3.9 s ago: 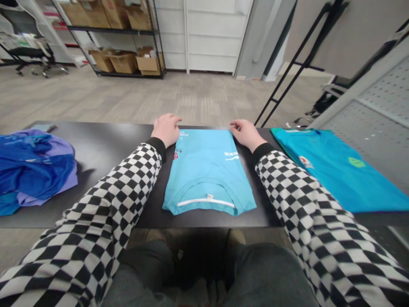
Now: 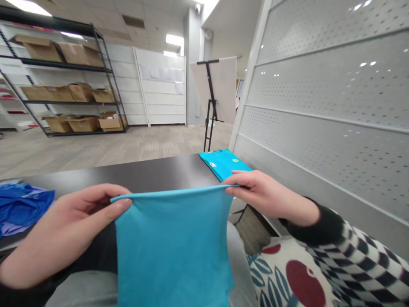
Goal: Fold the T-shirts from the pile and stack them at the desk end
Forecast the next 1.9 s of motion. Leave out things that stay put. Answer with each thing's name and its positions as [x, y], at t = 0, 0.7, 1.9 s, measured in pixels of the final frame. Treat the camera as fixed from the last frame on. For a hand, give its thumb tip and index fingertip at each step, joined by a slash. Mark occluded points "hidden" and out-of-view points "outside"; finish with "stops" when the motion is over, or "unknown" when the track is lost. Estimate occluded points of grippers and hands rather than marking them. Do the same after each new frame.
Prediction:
light blue folded T-shirt: [174, 247] [226, 124] [227, 165]
left hand: [131, 203]/[133, 198] [211, 121]/[209, 125] [226, 182]/[227, 185]

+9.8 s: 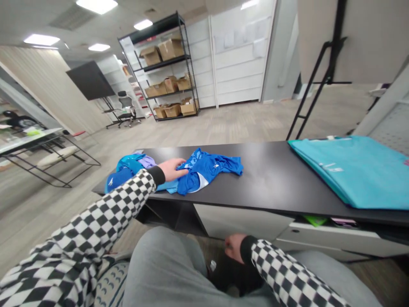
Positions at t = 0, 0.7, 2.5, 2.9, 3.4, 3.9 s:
royal blue shirt with light blue sleeves: [203, 169] [229, 172] [220, 172] [220, 172] [225, 173] [218, 178]
left hand: [188, 170]/[187, 163] [219, 186]/[221, 178] [283, 223]/[286, 207] [252, 187]/[251, 184] [215, 184]/[215, 181] [220, 199]/[221, 205]
right hand: [227, 250]/[227, 249] [232, 206]/[247, 209] [213, 207]/[196, 213] [279, 150]/[279, 140] [235, 183]/[236, 181] [258, 166]/[260, 168]

